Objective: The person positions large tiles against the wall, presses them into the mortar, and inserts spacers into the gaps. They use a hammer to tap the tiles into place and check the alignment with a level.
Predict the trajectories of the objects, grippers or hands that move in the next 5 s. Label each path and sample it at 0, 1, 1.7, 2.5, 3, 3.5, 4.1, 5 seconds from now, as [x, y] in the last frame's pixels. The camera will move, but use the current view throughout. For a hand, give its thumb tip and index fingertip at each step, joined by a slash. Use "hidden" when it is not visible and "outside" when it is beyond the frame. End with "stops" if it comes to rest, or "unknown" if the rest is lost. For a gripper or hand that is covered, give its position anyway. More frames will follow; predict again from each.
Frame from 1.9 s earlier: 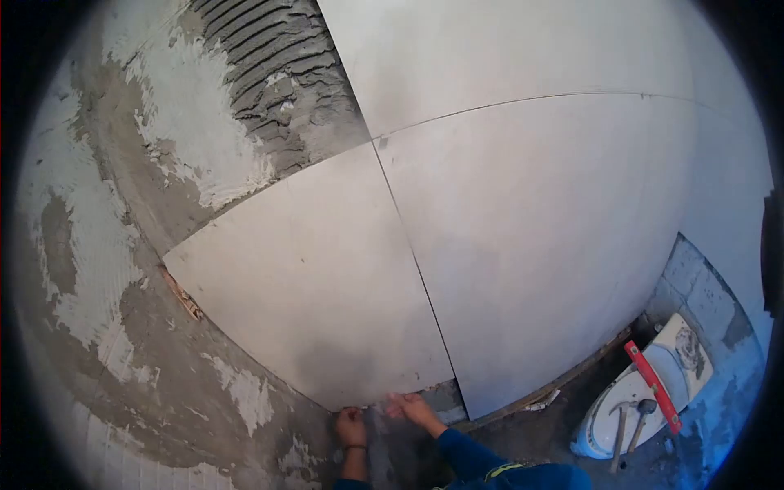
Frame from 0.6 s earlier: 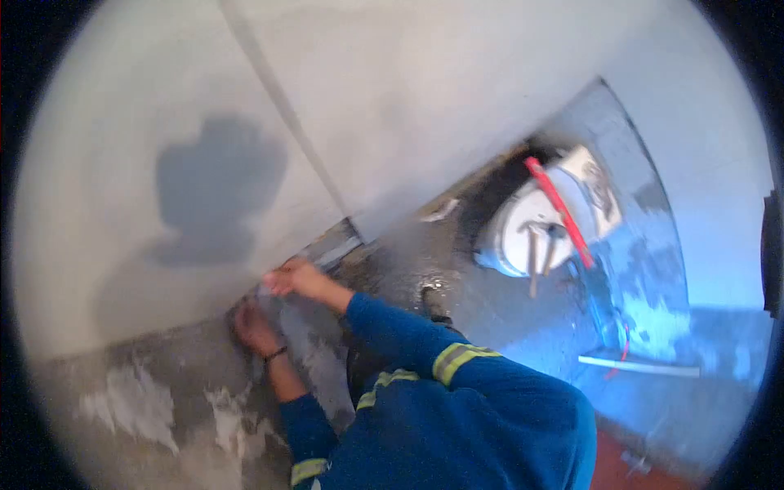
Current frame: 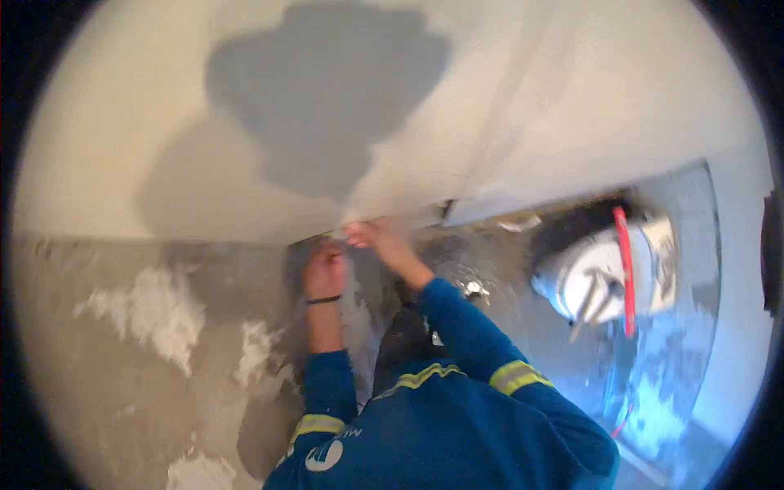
claw hammer with wooden handle: [586, 304] [592, 286] [594, 279] [372, 262] [386, 275] [373, 277] [387, 291] [376, 271]
left hand: [328, 245]/[325, 239] [334, 239]/[321, 228] [322, 231]/[322, 236] [324, 239]/[320, 241] [322, 243]/[320, 245] [322, 236]/[319, 241] [321, 237]/[320, 242] [320, 231]/[317, 235]
right hand: [354, 223]/[348, 224] [589, 296]/[592, 297] [584, 278]/[594, 274] [379, 255]/[383, 240] [379, 262]/[381, 246] [386, 266]/[386, 252] [384, 277]/[385, 260] [382, 257]/[387, 245]

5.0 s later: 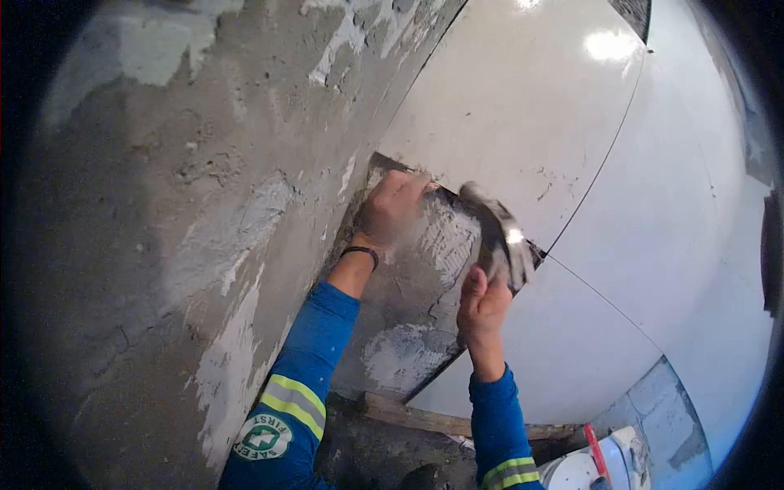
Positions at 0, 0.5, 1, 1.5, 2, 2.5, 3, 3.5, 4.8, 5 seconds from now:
claw hammer with wooden handle: [492, 239] [480, 241] [477, 225] [468, 215] [456, 221] [454, 223] [534, 305] [586, 459] [678, 393] [690, 381]
left hand: [415, 188]/[426, 176] [418, 182]/[427, 170] [417, 183]/[428, 170] [417, 183]/[428, 170] [419, 183]/[428, 170] [419, 188]/[429, 173] [427, 177]/[434, 164] [413, 172]/[414, 160] unknown
right hand: [472, 263]/[476, 262] [451, 264]/[465, 242] [465, 260]/[471, 245] [463, 251]/[474, 232] [460, 258]/[473, 243] [456, 255]/[466, 243] [521, 329]/[525, 317] [556, 479]/[554, 487] unknown

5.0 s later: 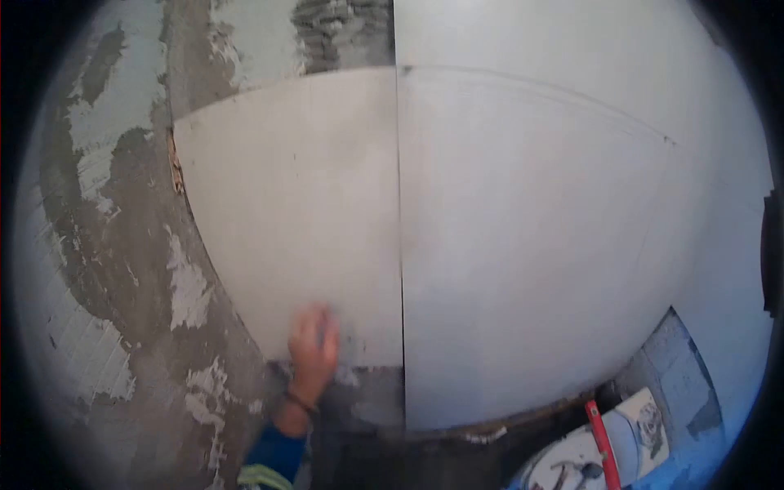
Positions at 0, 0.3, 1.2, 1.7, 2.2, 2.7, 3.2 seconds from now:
left hand: [323, 301]/[317, 284] [249, 136]/[234, 120] [238, 103]/[221, 97] [238, 106]/[223, 96] [238, 108]/[222, 101] [243, 111]/[219, 106] [246, 110]/[223, 105]
right hand: [512, 487]/[528, 483] [455, 456]/[464, 453] [366, 358]/[360, 360] [369, 358]/[361, 362] stops

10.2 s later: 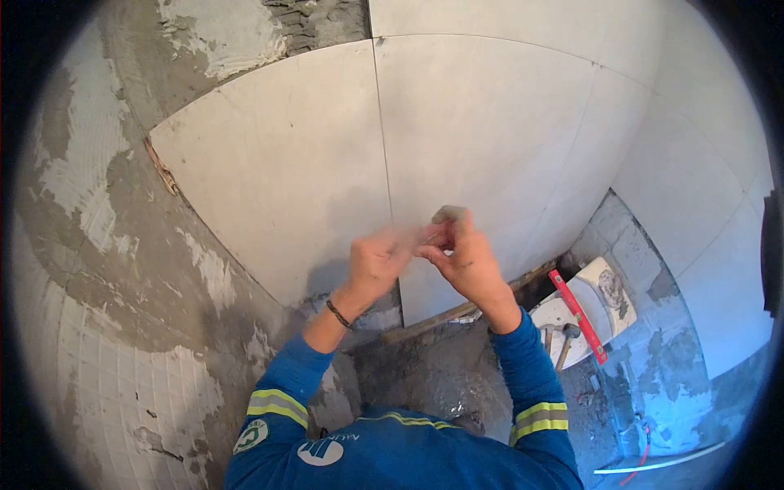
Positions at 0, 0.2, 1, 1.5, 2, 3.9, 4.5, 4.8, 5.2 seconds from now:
small tile spacer: [416, 243] [415, 214] [382, 54] [378, 49] [376, 56] [371, 50] stops
small tile spacer: hidden hidden hidden hidden hidden [551, 311] [477, 325] [457, 334] [442, 333]
left hand: [408, 241]/[414, 234] [402, 214]/[403, 204] [350, 79]/[334, 60] [351, 79]/[335, 61] [349, 80]/[334, 61] [551, 307]/[540, 304] [473, 330]/[477, 332] [448, 338]/[450, 340] [435, 335]/[436, 330]
right hand: [424, 245]/[430, 220] [419, 213]/[439, 193] [388, 57]/[403, 42] [384, 49]/[391, 30] [381, 49]/[392, 30] [553, 313]/[551, 310] [483, 326]/[483, 320] [460, 333]/[463, 323] [445, 332]/[452, 331]

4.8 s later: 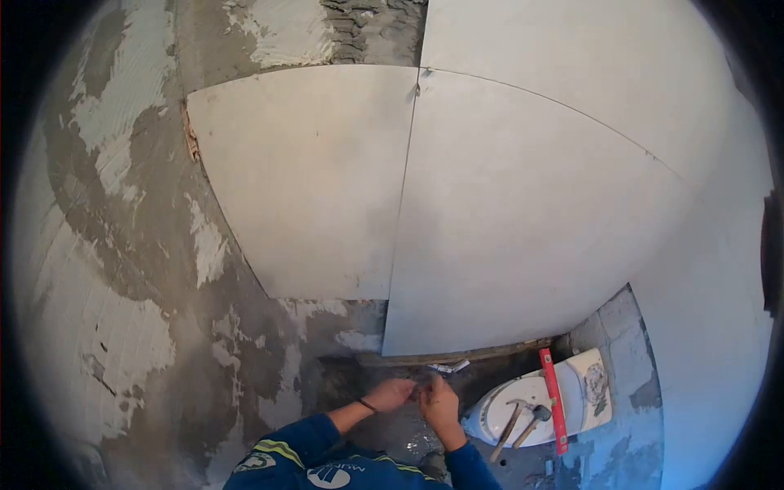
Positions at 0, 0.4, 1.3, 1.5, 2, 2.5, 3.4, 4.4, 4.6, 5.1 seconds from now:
small tile spacer: [420, 386] [405, 381] [390, 307] [390, 304] [390, 297] [375, 362] [435, 399] [477, 393] [477, 397] [441, 349]
left hand: [411, 386]/[412, 389] [397, 380]/[401, 376] [357, 311]/[352, 293] [338, 323]/[332, 307] [335, 341]/[330, 328] [370, 361]/[370, 361] [431, 400]/[429, 398] [480, 339]/[483, 327] [501, 243]/[513, 217] [429, 297]/[428, 285]
right hand: [422, 386]/[428, 378] [408, 381]/[415, 382] [391, 308]/[395, 310] [391, 301]/[395, 304] [391, 299]/[395, 301] [382, 364]/[382, 363] [440, 403]/[436, 403] [479, 397]/[475, 398] [478, 399]/[475, 400] [446, 349]/[440, 347]

